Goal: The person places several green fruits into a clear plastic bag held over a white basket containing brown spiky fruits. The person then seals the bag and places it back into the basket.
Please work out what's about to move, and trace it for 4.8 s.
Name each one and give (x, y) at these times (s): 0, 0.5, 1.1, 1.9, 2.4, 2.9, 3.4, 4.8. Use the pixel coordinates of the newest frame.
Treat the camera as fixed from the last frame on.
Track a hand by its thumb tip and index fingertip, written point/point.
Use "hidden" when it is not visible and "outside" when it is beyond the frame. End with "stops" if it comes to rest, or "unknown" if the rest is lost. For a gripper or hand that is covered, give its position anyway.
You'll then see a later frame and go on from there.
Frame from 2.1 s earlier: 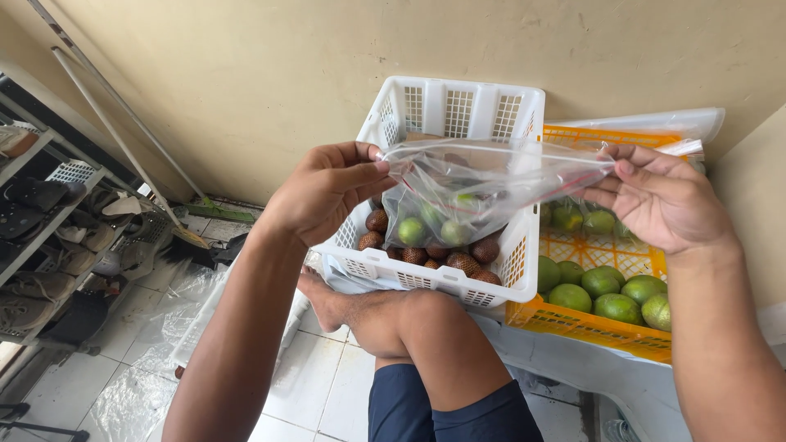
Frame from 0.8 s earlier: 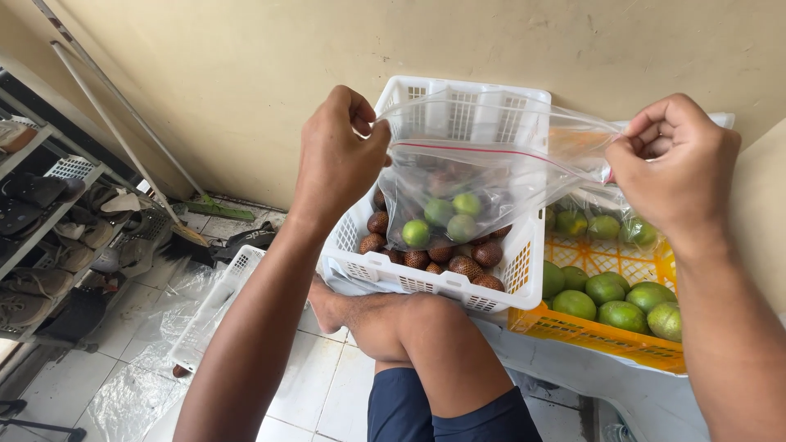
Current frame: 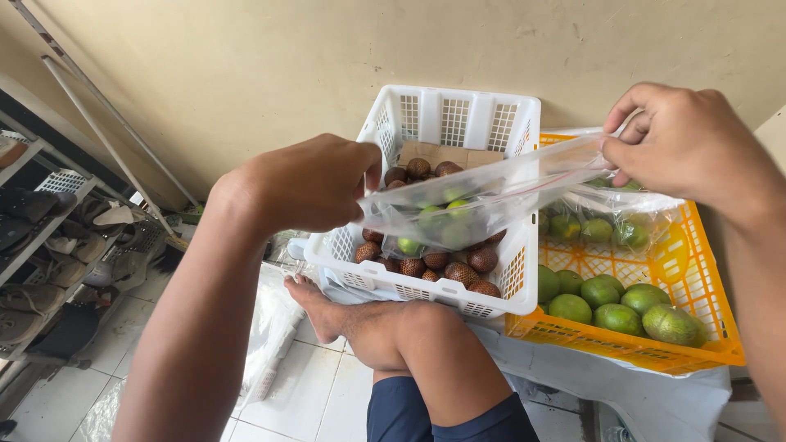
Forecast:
clear zip bag with green fruits: (473, 199) (469, 182) (460, 166) (458, 145) (455, 158) (451, 157) (449, 129) (429, 168)
left hand: (352, 213)/(366, 194) (353, 169)/(368, 177) (331, 116)/(340, 115) (330, 71)/(327, 55) (350, 96)/(342, 82) (345, 97)/(361, 103) (331, 58)/(337, 75) (366, 151)/(367, 163)
right hand: (618, 147)/(609, 144) (624, 147)/(606, 135) (610, 79)/(625, 93) (620, 49)/(619, 43) (582, 69)/(589, 57) (572, 88)/(569, 91) (579, 48)/(577, 59) (505, 138)/(509, 139)

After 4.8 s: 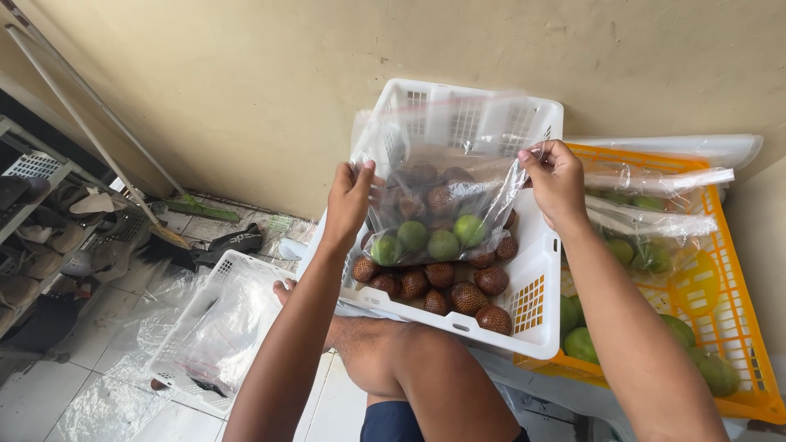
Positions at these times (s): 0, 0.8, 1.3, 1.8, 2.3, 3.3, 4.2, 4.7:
clear zip bag with green fruits: (440, 182) (431, 190) (422, 183) (425, 180) (429, 185) (433, 190) (432, 183) (450, 182)
left hand: (370, 162)/(371, 173) (352, 167)/(352, 167) (330, 163)/(331, 166) (328, 163)/(328, 166) (340, 162)/(338, 166) (380, 206)/(381, 203) (351, 172)/(352, 179) (362, 171)/(359, 175)
right hand: (526, 151)/(531, 152) (499, 187)/(514, 146) (503, 184)/(501, 168) (509, 168)/(509, 162) (519, 163)/(518, 160) (521, 167)/(523, 156) (513, 156)/(521, 161) (544, 147)/(554, 151)

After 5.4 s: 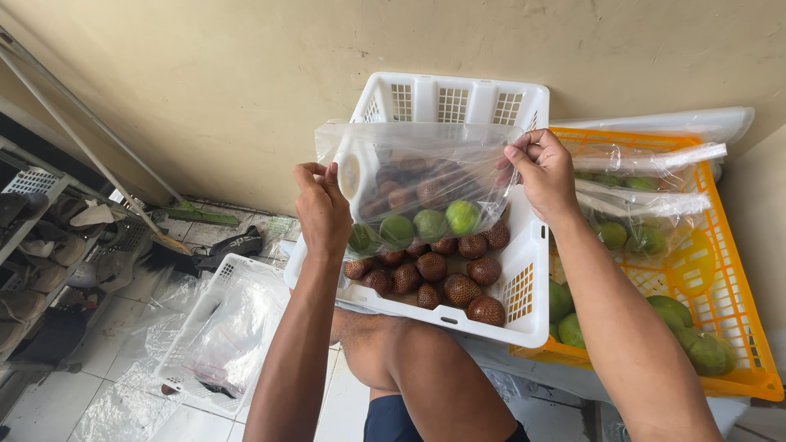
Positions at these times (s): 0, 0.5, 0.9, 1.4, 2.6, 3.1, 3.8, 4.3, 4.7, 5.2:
left hand: (330, 167)/(324, 173) (354, 186)/(346, 190) (360, 193)/(354, 197) (349, 190)/(361, 192) (327, 163)/(347, 178) (329, 168)/(349, 179) (343, 177)/(355, 191) (340, 175)/(352, 176) (330, 172)/(343, 176) (333, 166)/(342, 170)
right hand: (507, 146)/(515, 146) (506, 154)/(514, 152) (503, 161)/(516, 149) (509, 171)/(514, 143) (519, 144)/(517, 142) (519, 146)/(517, 137) (503, 159)/(497, 161) (513, 154)/(509, 150) (516, 147)/(525, 139) (523, 143)/(527, 141)

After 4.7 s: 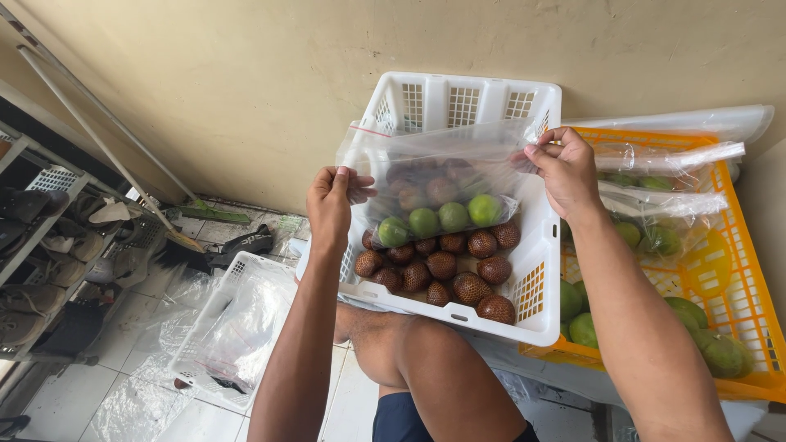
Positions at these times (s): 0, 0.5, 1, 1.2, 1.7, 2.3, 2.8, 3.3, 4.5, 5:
clear zip bag with green fruits: (438, 183) (440, 188) (448, 183) (451, 181) (450, 179) (450, 183) (458, 172) (460, 169) (470, 155) (471, 156)
left hand: (340, 171)/(353, 175) (343, 165)/(352, 169) (356, 161)/(344, 143) (362, 152)/(346, 132) (348, 140)/(345, 131) (364, 156)/(363, 136) (366, 144)/(358, 126) (357, 151)/(367, 149) (353, 132)/(366, 136) (344, 128)/(364, 136)
right hand: (525, 146)/(535, 139) (533, 143)/(537, 141) (553, 136)/(563, 113) (564, 131)/(574, 109) (546, 136)/(550, 123) (547, 138)/(573, 101) (584, 135)/(603, 100) (593, 135)/(612, 104) (602, 137)/(614, 113) (612, 137)/(623, 114)

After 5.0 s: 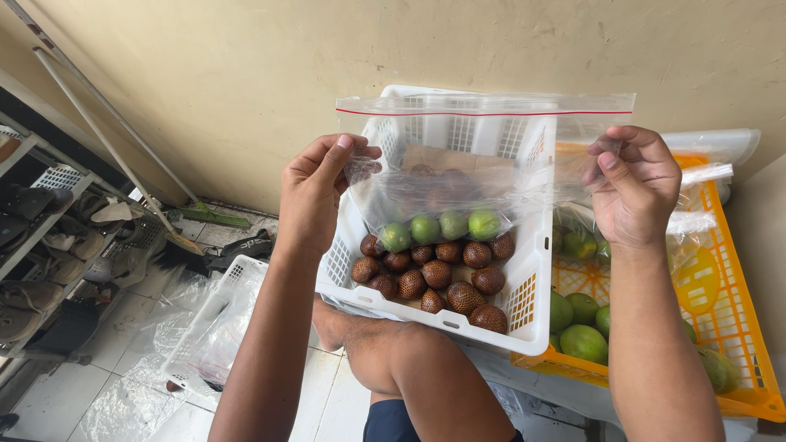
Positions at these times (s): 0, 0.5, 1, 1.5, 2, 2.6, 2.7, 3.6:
clear zip bag with green fruits: (467, 169) (467, 173) (467, 173) (468, 174) (466, 180) (468, 179) (467, 180) (460, 199)
left hand: (346, 140)/(365, 148) (345, 139)/(364, 150) (343, 140)/(363, 151) (344, 139)/(361, 146) (343, 140)/(328, 142) (357, 160)/(353, 134) (353, 162)/(349, 133) (334, 175)/(344, 178)
right hand: (603, 156)/(613, 134) (612, 158)/(617, 135) (616, 157)/(620, 136) (620, 157)/(626, 131) (625, 156)/(631, 131) (627, 156)/(647, 128) (622, 162)/(646, 131) (629, 158)/(631, 153)

